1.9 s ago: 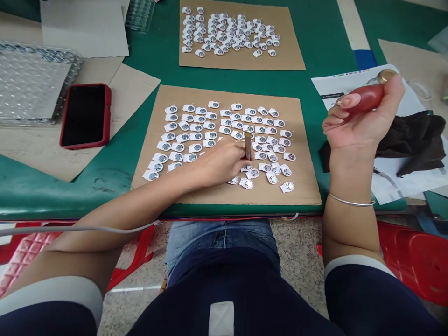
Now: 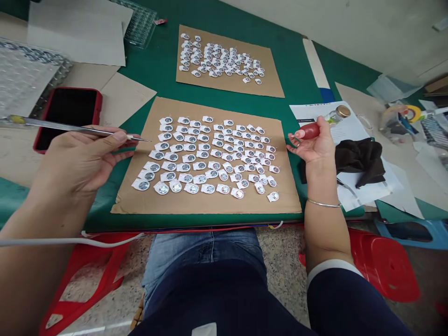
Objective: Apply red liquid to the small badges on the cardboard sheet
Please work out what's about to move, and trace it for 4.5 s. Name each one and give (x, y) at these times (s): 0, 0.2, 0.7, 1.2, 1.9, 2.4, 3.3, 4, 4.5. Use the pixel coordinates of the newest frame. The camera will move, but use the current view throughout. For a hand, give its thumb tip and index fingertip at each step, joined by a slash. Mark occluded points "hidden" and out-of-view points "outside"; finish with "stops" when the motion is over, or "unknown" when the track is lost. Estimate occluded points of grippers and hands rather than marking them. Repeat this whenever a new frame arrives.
red squeeze bottle: (310, 131) (311, 129) (314, 122) (286, 115) (283, 119) (278, 122) (253, 134) (240, 144) (240, 144)
thin metal tool with yellow end: (76, 129) (77, 127) (109, 124) (201, 158) (201, 160) (205, 168) (206, 191) (210, 203) (209, 202)
cardboard sheet with rows of badges: (214, 155) (215, 154) (227, 152) (219, 147) stops
left hand: (133, 135)/(125, 136) (135, 131)/(124, 133) (156, 134)/(151, 133) (221, 162)/(223, 161) (213, 164)/(217, 164) (220, 168)/(221, 169) (216, 177)/(217, 182) (218, 180)/(215, 188) (218, 180)/(215, 188)
right hand: (325, 115)/(308, 129) (327, 113)/(306, 128) (328, 108)/(311, 118) (305, 87)/(289, 105) (297, 98)/(283, 122) (287, 104)/(272, 123) (243, 129)/(245, 134) (225, 146)/(233, 143) (225, 146)/(233, 144)

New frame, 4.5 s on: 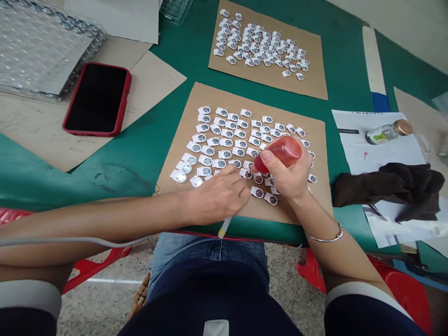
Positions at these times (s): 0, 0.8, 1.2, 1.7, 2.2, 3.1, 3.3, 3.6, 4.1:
red squeeze bottle: (278, 154) (280, 152) (281, 152) (282, 153) (282, 156) (298, 184) (294, 181) (292, 179) (290, 183)
thin metal tool with yellow end: (230, 212) (231, 210) (230, 209) (230, 209) (230, 203) (227, 185) stops
left hand: (244, 190)/(238, 196) (245, 190)/(239, 195) (246, 191)/(238, 197) (245, 190)/(238, 196) (241, 187)/(234, 196) (239, 182)/(240, 187) stops
right hand: (260, 154)/(268, 151) (263, 151)/(271, 147) (264, 150)/(274, 147) (263, 153)/(273, 148) (259, 158)/(272, 153) (284, 178)/(293, 171) (277, 177)/(287, 169) (274, 175)/(285, 168) (274, 178)/(283, 171)

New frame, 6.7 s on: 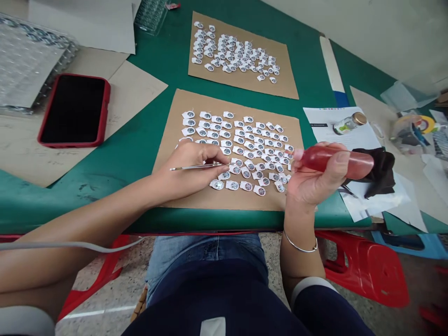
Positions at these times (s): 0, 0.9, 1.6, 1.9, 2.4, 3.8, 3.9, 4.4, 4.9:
red squeeze bottle: (333, 162) (264, 173) (308, 147) (292, 155) (296, 158) (258, 171) stops
thin metal tool with yellow end: (199, 167) (203, 161) (209, 187) (206, 203) (212, 205) (228, 240) stops
left hand: (227, 168)/(228, 167) (218, 159)/(222, 162) (229, 186)/(232, 186) (229, 193)/(233, 195) (229, 197)/(234, 197) (235, 211)/(232, 212) stops
right hand: (338, 155)/(332, 147) (252, 169)/(259, 163) (315, 140)/(300, 143) (295, 145)/(282, 151) (298, 148)/(288, 152) (239, 172)/(247, 166) (238, 174)/(247, 168) (239, 172)/(246, 167) (240, 170)/(249, 165)

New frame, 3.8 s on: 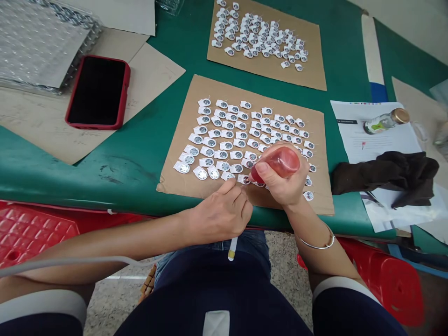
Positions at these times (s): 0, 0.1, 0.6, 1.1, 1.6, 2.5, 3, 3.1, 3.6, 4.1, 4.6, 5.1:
red squeeze bottle: (276, 165) (276, 165) (275, 166) (277, 164) (279, 166) (282, 169) (282, 170) (282, 169) (282, 169) (282, 169) (280, 170) (341, 155)
thin metal tool with yellow end: (236, 233) (236, 234) (235, 234) (235, 233) (236, 232) (235, 231) (234, 230) (233, 229) (227, 216) (224, 208) (222, 203) (215, 193)
left hand: (245, 205)/(242, 206) (245, 205)/(242, 206) (246, 206)/(242, 207) (244, 206)/(242, 205) (244, 204)/(242, 205) (245, 202)/(243, 205) (244, 203)/(242, 206) (244, 203)/(241, 207) (240, 199)/(234, 206) (235, 197)/(237, 203) (238, 192)/(239, 195) (238, 186)/(238, 189)
right hand: (254, 165)/(263, 160) (254, 167)/(263, 162) (254, 165)/(262, 161) (255, 163)/(266, 158) (254, 167)/(267, 162) (257, 170)/(269, 164) (256, 170)/(269, 164) (256, 170)/(269, 164) (257, 171)/(268, 165) (257, 171)/(267, 165) (254, 171)/(265, 165) (359, 146)/(321, 151)

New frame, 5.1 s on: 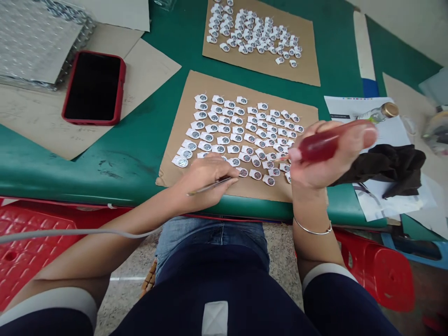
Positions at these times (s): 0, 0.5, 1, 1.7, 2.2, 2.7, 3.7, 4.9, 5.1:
red squeeze bottle: (330, 143) (284, 145) (261, 150) (249, 153) (250, 151) (253, 154) (255, 161) stops
thin metal tool with yellow end: (213, 185) (206, 205) (209, 209) (215, 218) (213, 219) (214, 218) (210, 210) (199, 188) (198, 187)
left hand: (235, 177)/(235, 180) (220, 187)/(226, 187) (219, 190)/(223, 194) (224, 192)/(222, 199) (223, 192)/(221, 199) (223, 192)/(221, 199) (218, 190)/(219, 196) (219, 179)/(220, 184) (219, 178)/(219, 183)
right hand: (346, 133)/(313, 140) (279, 136)/(276, 136) (244, 149)/(250, 145) (229, 153)/(240, 148) (230, 151)/(241, 146) (231, 155)/(244, 148) (231, 161)/(244, 153) stops

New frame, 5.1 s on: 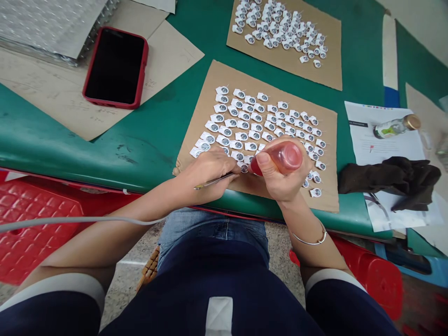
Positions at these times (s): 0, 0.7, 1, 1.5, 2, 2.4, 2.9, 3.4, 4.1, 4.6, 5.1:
red squeeze bottle: (279, 159) (337, 121) (295, 122) (268, 135) (265, 135) (266, 133) (269, 132) (271, 138) (271, 141) stops
thin metal tool with yellow end: (216, 180) (208, 180) (222, 184) (230, 204) (231, 204) (230, 204) (229, 202) (229, 203) (228, 202) (223, 194) (220, 187)
left hand: (238, 174)/(237, 179) (234, 169)/(234, 171) (231, 167)/(236, 170) (240, 178)/(235, 182) (241, 177)/(236, 182) (241, 177)/(235, 182) (239, 176)/(233, 183) (239, 174)/(234, 183) (236, 174)/(235, 179) (232, 169)/(230, 178) (225, 169)/(232, 174)
right hand: (254, 157)/(268, 150) (360, 108)/(316, 119) (277, 113)/(279, 116) (246, 133)/(256, 132) (243, 133)/(255, 132) (243, 130)/(255, 129) (247, 130)/(261, 128) (247, 137)/(262, 135) stops

